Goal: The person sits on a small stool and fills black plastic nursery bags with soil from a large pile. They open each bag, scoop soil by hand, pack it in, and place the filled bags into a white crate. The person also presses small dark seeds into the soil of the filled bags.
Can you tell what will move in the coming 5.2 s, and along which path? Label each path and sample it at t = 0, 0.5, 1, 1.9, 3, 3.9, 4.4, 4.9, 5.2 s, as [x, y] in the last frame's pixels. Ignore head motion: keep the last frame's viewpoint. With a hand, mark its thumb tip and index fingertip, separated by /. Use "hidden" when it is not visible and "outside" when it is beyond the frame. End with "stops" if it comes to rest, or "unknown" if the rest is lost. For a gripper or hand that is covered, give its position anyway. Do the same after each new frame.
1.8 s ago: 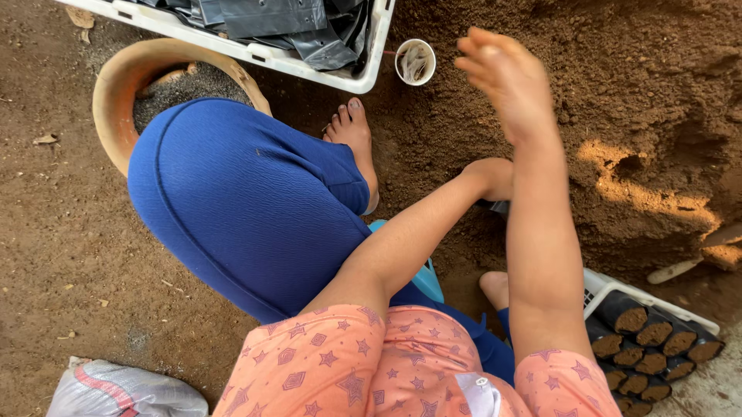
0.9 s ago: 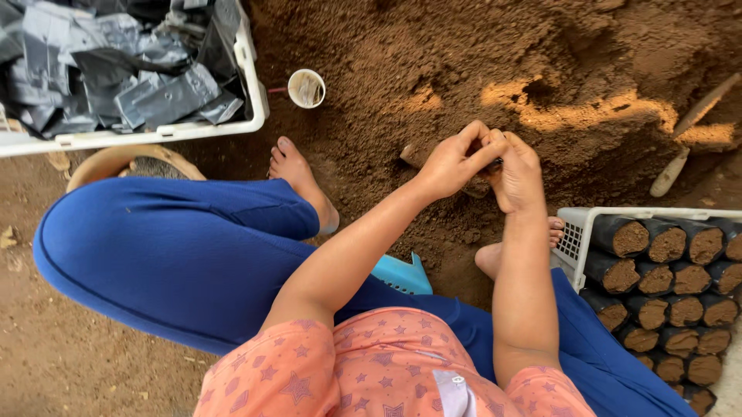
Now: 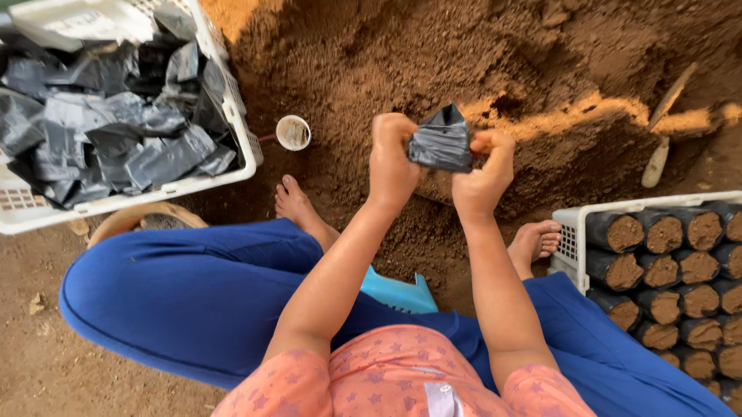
black plastic nursery bag: [441, 141] [433, 144] [435, 139] [435, 141] [459, 154] [508, 86] [540, 43] [457, 102] [456, 141]
left hand: [428, 143]/[415, 129] [422, 136]/[405, 136] [425, 135]/[423, 133] [418, 141]/[404, 138] [436, 152]/[431, 143] [468, 75]/[480, 52] [518, 51]/[533, 33] [422, 103]/[460, 80] [430, 143]/[462, 120]
right hand: [454, 143]/[473, 138] [451, 141]/[468, 156] [440, 144]/[454, 142] [454, 142]/[468, 153] [564, 162]/[544, 174] [584, 56]/[555, 50] [541, 94]/[543, 68] [422, 181]/[414, 165] [464, 119]/[456, 115]

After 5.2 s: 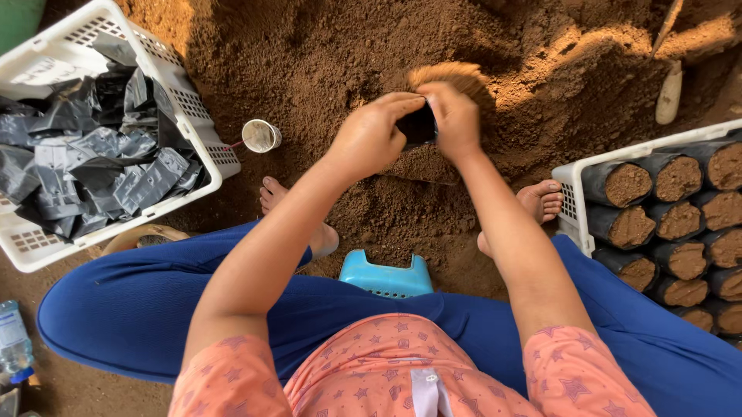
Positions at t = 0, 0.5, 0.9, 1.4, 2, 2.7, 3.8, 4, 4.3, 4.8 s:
black plastic nursery bag: [416, 123] [421, 137] [422, 141] [414, 126] [431, 131] [449, 132] [477, 133] [513, 133] [452, 152] [443, 163]
left hand: [391, 130]/[418, 100] [397, 134]/[422, 119] [405, 135]/[424, 117] [362, 102]/[372, 75] [364, 101]/[412, 110] [381, 100]/[430, 97] [420, 127]/[444, 128] [465, 201]/[478, 177] [426, 120]/[422, 111] [429, 45]/[400, 29]
right hand: [432, 99]/[424, 96] [470, 94]/[474, 90] [489, 65]/[459, 87] [388, 143]/[408, 136] [432, 127]/[429, 121] [437, 134]/[447, 129] [476, 133]/[483, 138] [510, 132]/[529, 139] [441, 170]/[456, 170] [504, 42]/[531, 29]

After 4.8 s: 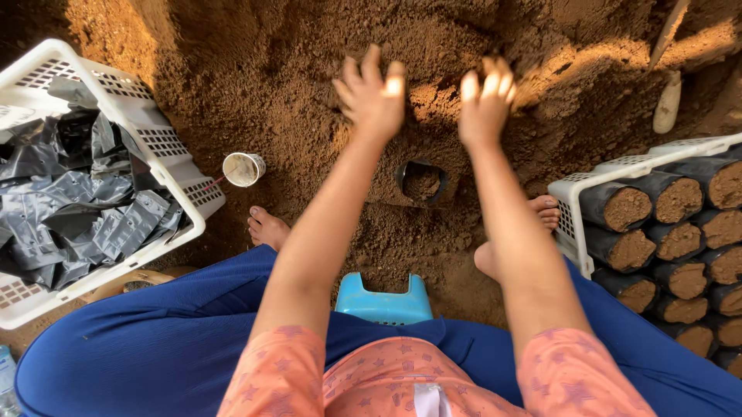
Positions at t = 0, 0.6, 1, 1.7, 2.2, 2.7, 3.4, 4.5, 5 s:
black plastic nursery bag: [423, 182] [427, 166] [416, 162] [418, 160] [412, 173] [415, 169] [413, 171] [411, 180] [403, 181]
left hand: [398, 70]/[369, 55] [417, 168]/[413, 161] [396, 170]/[386, 165] [399, 172]/[406, 153] [399, 180]/[408, 165] [401, 173]/[395, 181] [404, 185]/[407, 197] [390, 175]/[384, 189] [390, 185]/[394, 178]
right hand: [471, 63]/[497, 48] [517, 90]/[484, 88] [449, 99]/[431, 106] [435, 197]/[446, 177] [424, 218]/[436, 188] [424, 216]/[412, 181] [416, 204]/[413, 187] [437, 149]/[445, 164] [455, 108]/[449, 107]

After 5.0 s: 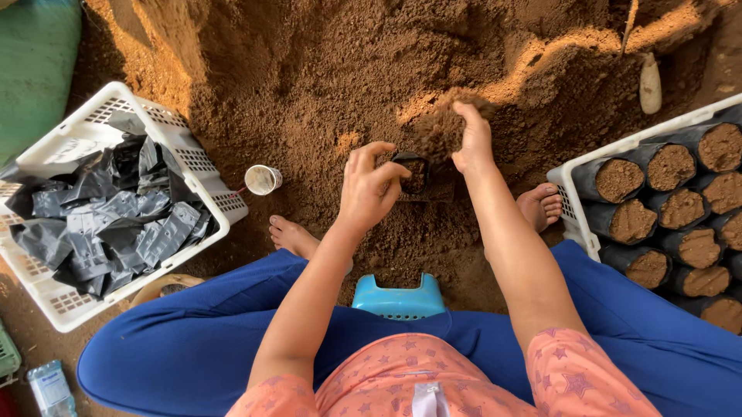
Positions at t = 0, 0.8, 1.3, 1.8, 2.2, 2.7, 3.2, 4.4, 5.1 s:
black plastic nursery bag: [409, 175] [408, 169] [407, 173] [402, 172] [406, 177] [396, 175] [415, 199] [681, 168] outside
left hand: [396, 178]/[399, 170] [396, 178]/[385, 184] [394, 176]/[387, 181] [387, 177]/[384, 180] [385, 182]/[382, 186] [352, 163]/[381, 144] [375, 163]/[422, 168] [430, 117]/[447, 120] [584, 114]/[581, 119]
right hand: [456, 103]/[450, 103] [426, 156]/[430, 160] [421, 167]/[433, 173] [426, 174]/[433, 182] [427, 179]/[434, 185] [427, 163]/[426, 166] [454, 147]/[394, 175] [658, 186]/[692, 142] [725, 267]/outside

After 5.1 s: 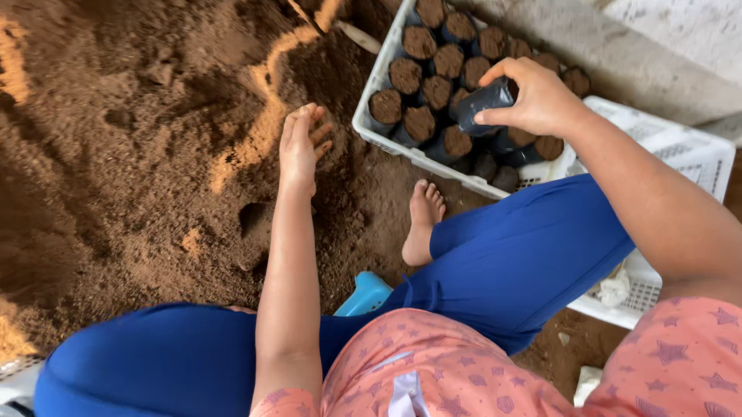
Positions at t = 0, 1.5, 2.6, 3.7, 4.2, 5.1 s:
black plastic nursery bag: [486, 108] [443, 173] hidden hidden hidden hidden
left hand: [302, 109]/[315, 107] [335, 168]/[341, 171] [204, 149]/[152, 115] outside outside outside
right hand: [481, 124]/[487, 87] [446, 173]/[447, 170] [356, 119]/[342, 78] outside outside outside

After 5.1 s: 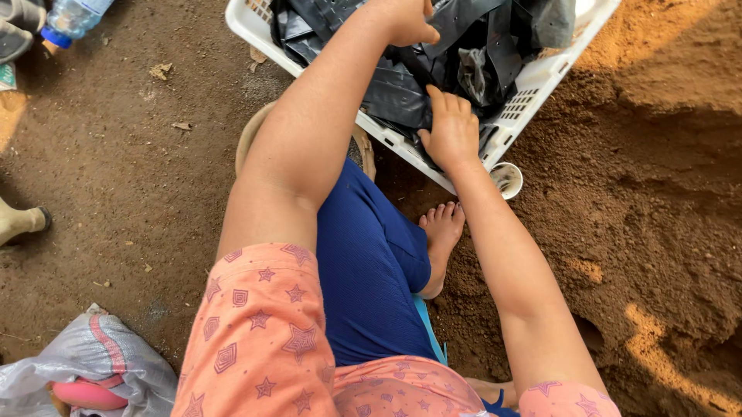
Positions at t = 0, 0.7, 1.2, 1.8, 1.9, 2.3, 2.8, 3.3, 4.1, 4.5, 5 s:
black plastic nursery bag: hidden [489, 123] [549, 161] [609, 245] [642, 222] [626, 300] [676, 321] [695, 332] [691, 316] [690, 315] [698, 325]
black plastic nursery bag: [415, 64] [446, 79] [549, 103] hidden hidden hidden hidden hidden hidden hidden hidden
left hand: [433, 46]/[432, 24] [461, 78]/[457, 60] [550, 108]/[528, 105] [608, 238]/[591, 218] [629, 226]/[626, 221] [655, 290]/[636, 274] [656, 304]/[674, 292] [678, 306]/[680, 295] [666, 290]/[692, 302] [656, 301]/[692, 291] [672, 300]/[662, 303]
right hand: [425, 129]/[431, 94] [539, 101]/[534, 95] [615, 153]/[611, 142] [648, 239]/[648, 232] [660, 262]/[655, 248] [658, 283]/[648, 286] [649, 318]/[655, 334] [709, 342]/[736, 373] [680, 336]/[711, 359] [692, 324]/[716, 340] [715, 332]/[719, 370]

